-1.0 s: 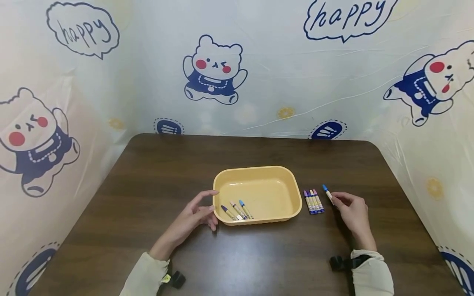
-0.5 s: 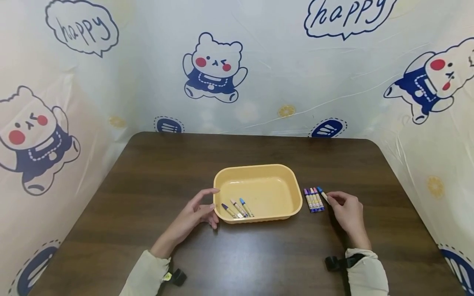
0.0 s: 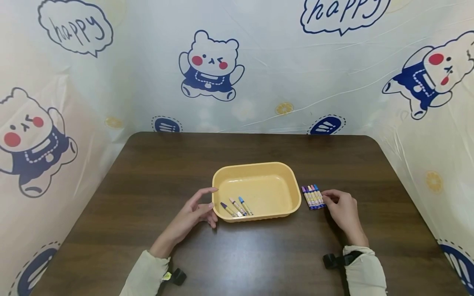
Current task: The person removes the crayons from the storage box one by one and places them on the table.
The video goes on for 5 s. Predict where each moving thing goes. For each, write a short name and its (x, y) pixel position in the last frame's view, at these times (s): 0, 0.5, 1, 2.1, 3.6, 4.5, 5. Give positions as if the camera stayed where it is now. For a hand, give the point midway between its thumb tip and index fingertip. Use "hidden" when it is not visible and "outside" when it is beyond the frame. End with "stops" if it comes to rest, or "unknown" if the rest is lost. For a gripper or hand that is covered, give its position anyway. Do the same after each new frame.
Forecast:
light blue crayon: (246, 206) (246, 206) (246, 206) (246, 206) (243, 205) (244, 201) (242, 195)
right hand: (317, 195) (315, 196) (317, 193) (284, 179) (236, 207) (242, 205) (238, 197)

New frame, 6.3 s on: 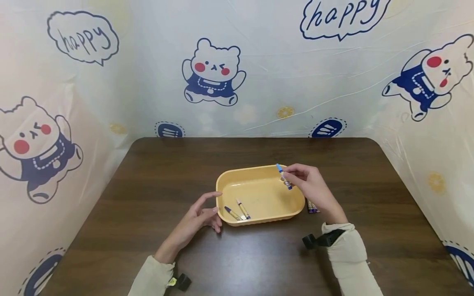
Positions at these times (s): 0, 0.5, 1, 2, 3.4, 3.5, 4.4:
light blue crayon: (284, 176) (330, 190) (328, 199) (328, 201) (327, 200) (327, 200) (318, 199)
row of four crayons: (313, 207) (313, 207) (313, 207) (313, 207) (313, 207) (313, 207) (306, 199)
right hand: (276, 174) (323, 188) (323, 196) (323, 198) (322, 196) (323, 196) (311, 195)

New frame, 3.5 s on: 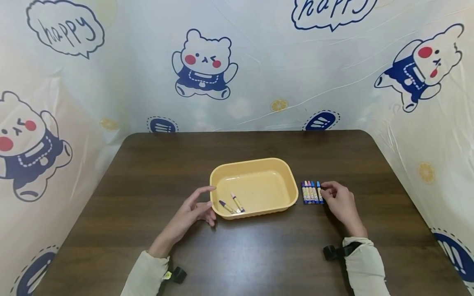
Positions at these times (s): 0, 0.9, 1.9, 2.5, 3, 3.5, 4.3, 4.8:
blue crayon: (315, 192) (307, 192) hidden (301, 193) stops
light blue crayon: (320, 192) (311, 192) hidden (308, 194) stops
pale pink crayon: (238, 202) (238, 202) (238, 202) (238, 202) (211, 205) (305, 179) (311, 194) (311, 194)
yellow storage box: (254, 188) (247, 187) (241, 190) stops
row of four crayons: (308, 192) (299, 192) (295, 194) stops
left hand: (206, 197) (200, 197) (189, 190) (190, 192) stops
right hand: (316, 188) (304, 188) (289, 182) (222, 193) (220, 206) (301, 180) (308, 195) (294, 185)

